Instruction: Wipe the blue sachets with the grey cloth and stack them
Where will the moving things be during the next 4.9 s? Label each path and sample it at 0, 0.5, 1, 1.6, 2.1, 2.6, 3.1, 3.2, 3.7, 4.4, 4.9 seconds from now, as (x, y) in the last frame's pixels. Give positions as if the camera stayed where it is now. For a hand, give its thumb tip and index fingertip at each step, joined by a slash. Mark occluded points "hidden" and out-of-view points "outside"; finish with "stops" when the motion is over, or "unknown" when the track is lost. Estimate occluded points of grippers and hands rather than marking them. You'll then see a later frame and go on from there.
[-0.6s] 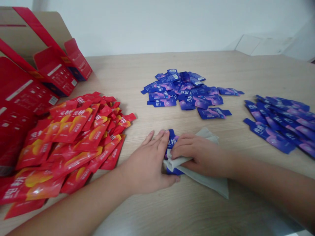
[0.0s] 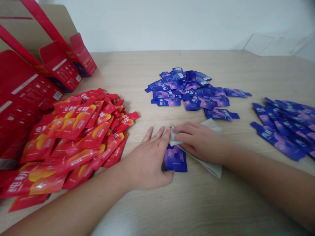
grey cloth: (204, 156) (204, 159) (207, 174) (207, 169) (203, 162) (200, 155) (196, 160) (198, 175) (200, 166) (203, 169) (203, 154)
blue sachet: (175, 153) (175, 152) (173, 147) (171, 148) (172, 155) (173, 157) (170, 155) (170, 154) (170, 151) (170, 149) (173, 150)
left hand: (169, 171)/(173, 131) (169, 170)/(172, 132) (166, 171)/(172, 131) (179, 174)/(179, 143) (175, 161)/(179, 149) (185, 186)/(175, 140) (177, 188)/(169, 130) (178, 185)/(168, 125) (182, 178)/(168, 122) (178, 170)/(171, 126) (178, 170)/(169, 127)
right hand: (180, 144)/(174, 141) (178, 138)/(175, 133) (181, 172)/(173, 177) (182, 163)/(175, 164) (182, 147)/(181, 140) (183, 135)/(184, 130) (179, 137)/(184, 130) (176, 151)/(176, 145) (173, 146)/(167, 146) (174, 156)/(167, 156) (177, 144)/(175, 143)

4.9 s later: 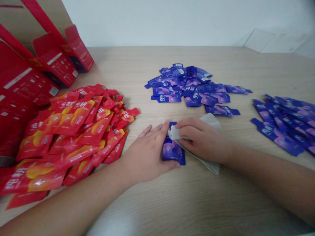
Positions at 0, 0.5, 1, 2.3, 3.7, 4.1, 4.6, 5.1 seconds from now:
grey cloth: (204, 149) (204, 158) (208, 166) (206, 141) (205, 140) (205, 144) (207, 161) (207, 149)
blue sachet: (174, 146) (174, 146) (172, 142) (176, 144) (169, 134) (176, 146) stops
left hand: (179, 165)/(170, 123) (179, 166)/(171, 124) (178, 164)/(170, 122) (181, 177)/(183, 145) (168, 152)/(168, 140) (183, 166)/(172, 129) (180, 168)/(171, 127) (180, 168)/(169, 127)
right hand: (177, 139)/(176, 139) (178, 144)/(173, 143) (182, 161)/(176, 163) (189, 121)/(182, 118) (189, 117)/(184, 113) (187, 122)/(181, 117) (179, 151)/(172, 153) (179, 139)/(176, 137)

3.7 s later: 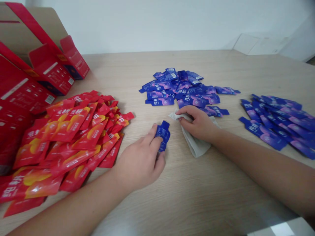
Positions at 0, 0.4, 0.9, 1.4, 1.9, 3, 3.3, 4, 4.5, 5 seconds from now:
grey cloth: (197, 140) (196, 144) (198, 160) (198, 148) (198, 156) (198, 150) (200, 165) (201, 174) (201, 152) (200, 168)
blue sachet: (162, 136) (170, 147) (168, 149) (169, 148) (169, 147) (170, 152) (167, 152) (167, 151) (171, 151) (167, 151)
left hand: (162, 153)/(162, 142) (177, 167)/(165, 131) (174, 169)/(165, 129) (174, 168)/(163, 129) (175, 167)/(162, 128) (174, 183)/(167, 131) (172, 177)/(169, 133) (173, 176)/(168, 132) (173, 174)/(168, 134) (168, 172)/(170, 133)
right hand: (181, 119)/(176, 115) (179, 124)/(174, 120) (172, 152)/(166, 154) (172, 140)/(169, 138) (171, 138)/(169, 138) (173, 137)/(169, 137) (172, 167)/(171, 174) (172, 161)/(168, 161) (174, 135)/(169, 133) (171, 165)/(170, 167)

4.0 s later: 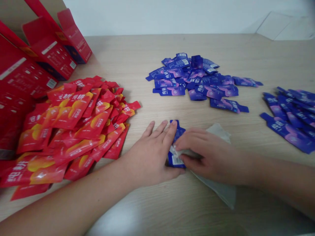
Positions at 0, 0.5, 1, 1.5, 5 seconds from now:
grey cloth: (217, 174) (215, 149) (216, 167) (213, 155) (221, 140)
left hand: (181, 172)/(178, 126) (181, 170)/(178, 127) (175, 168)/(179, 127) (174, 165)/(178, 126) (185, 170)/(191, 144)
right hand: (182, 156)/(177, 157) (184, 128)/(178, 126) (180, 161)/(179, 163) (184, 136)/(182, 129) unknown

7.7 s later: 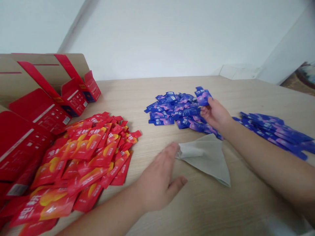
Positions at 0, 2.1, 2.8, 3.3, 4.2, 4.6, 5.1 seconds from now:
grey cloth: (207, 157) (207, 157) (207, 157) (207, 157) (195, 176) (196, 175) (195, 168)
blue sachet: (203, 97) (173, 159) (160, 154) (149, 148) (168, 161) (168, 158) (169, 155)
left hand: (184, 180)/(176, 146) (175, 152)/(176, 148) (175, 151)/(179, 146) (166, 149)/(171, 146) (180, 185)/(167, 144) (178, 186)/(169, 142) (177, 173)/(166, 141)
right hand: (206, 97)/(202, 102) (180, 128)/(184, 118) unknown

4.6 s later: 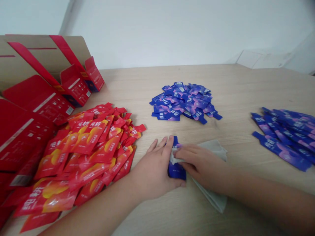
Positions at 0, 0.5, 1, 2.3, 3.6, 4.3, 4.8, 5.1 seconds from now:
grey cloth: (208, 180) (207, 172) (206, 177) (205, 170) (210, 173) (211, 179) stops
left hand: (184, 186)/(175, 138) (183, 172)/(172, 137) (185, 179)/(172, 137) (185, 178)/(171, 139) (185, 183)/(175, 140) stops
right hand: (182, 164)/(172, 162) (183, 150)/(181, 142) (179, 162)/(170, 160) (177, 154)/(174, 152) (178, 159)/(171, 159) (181, 172)/(177, 173) (183, 165)/(179, 162) (180, 171)/(175, 171)

